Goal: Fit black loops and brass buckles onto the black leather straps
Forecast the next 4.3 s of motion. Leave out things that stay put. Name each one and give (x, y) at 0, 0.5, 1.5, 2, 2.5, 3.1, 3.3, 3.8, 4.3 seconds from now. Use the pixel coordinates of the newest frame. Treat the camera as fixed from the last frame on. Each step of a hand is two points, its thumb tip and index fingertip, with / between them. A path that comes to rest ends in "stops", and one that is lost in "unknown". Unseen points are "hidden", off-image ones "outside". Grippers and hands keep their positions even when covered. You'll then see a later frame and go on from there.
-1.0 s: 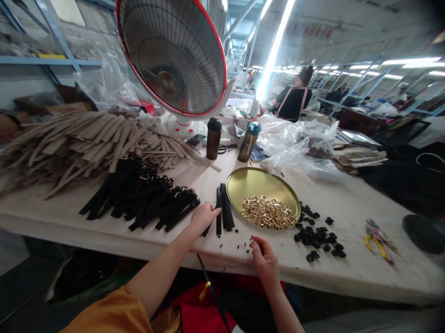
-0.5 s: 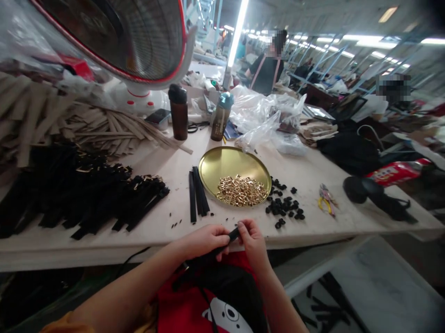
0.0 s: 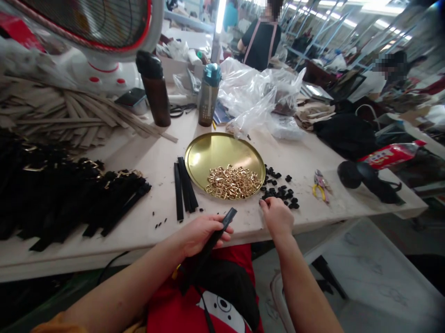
black leather strap: (210, 246) (204, 260) (211, 262) (207, 263) (215, 241) (210, 222) (206, 213) (192, 209) (186, 220)
small black loop: hidden hidden (269, 221) (247, 224) (225, 235) (212, 220) hidden hidden hidden
small black loop: (264, 198) (249, 212) stops
brass buckle: hidden hidden hidden hidden hidden hidden hidden (209, 210) (200, 226)
left hand: (227, 228)/(231, 224) (220, 239)/(231, 232) (231, 244)/(237, 242) (226, 245)/(230, 248) (216, 241)/(214, 250) (208, 223)/(212, 224) (205, 214)/(205, 224) (203, 214)/(202, 216) (197, 226)/(195, 230)
right hand: (265, 202)/(266, 204) (249, 216)/(250, 216) (266, 221)/(267, 215) (251, 223)/(247, 221) (229, 233)/(232, 233) (216, 220)/(215, 215) (224, 190)/(225, 191) (210, 206)/(212, 211) (196, 239)/(195, 231)

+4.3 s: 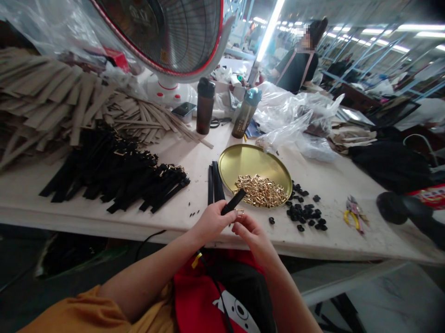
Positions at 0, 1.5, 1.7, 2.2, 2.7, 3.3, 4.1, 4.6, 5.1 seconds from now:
black leather strap: (229, 207) (236, 219) (234, 215) (235, 215) (237, 216) (236, 219) (245, 228) (246, 230) (246, 234)
brass buckle: (240, 214) (246, 225) (244, 223) (246, 224) (248, 225) (244, 226) (257, 222) (246, 236) (245, 234)
left hand: (238, 213)/(234, 217) (243, 224)/(238, 229) (243, 222)/(239, 227) (244, 222)/(240, 228) (244, 224)/(242, 230) (242, 226)/(239, 229) (247, 231)/(248, 236) (245, 234)/(241, 240) (246, 238)/(241, 243)
right hand: (237, 222)/(234, 218) (244, 229)/(238, 242) (244, 229)/(240, 240) (244, 231)/(241, 243) (246, 232)/(242, 245) (245, 238)/(240, 240) (261, 224)/(261, 221) (251, 229)/(249, 231) (248, 234)/(246, 233)

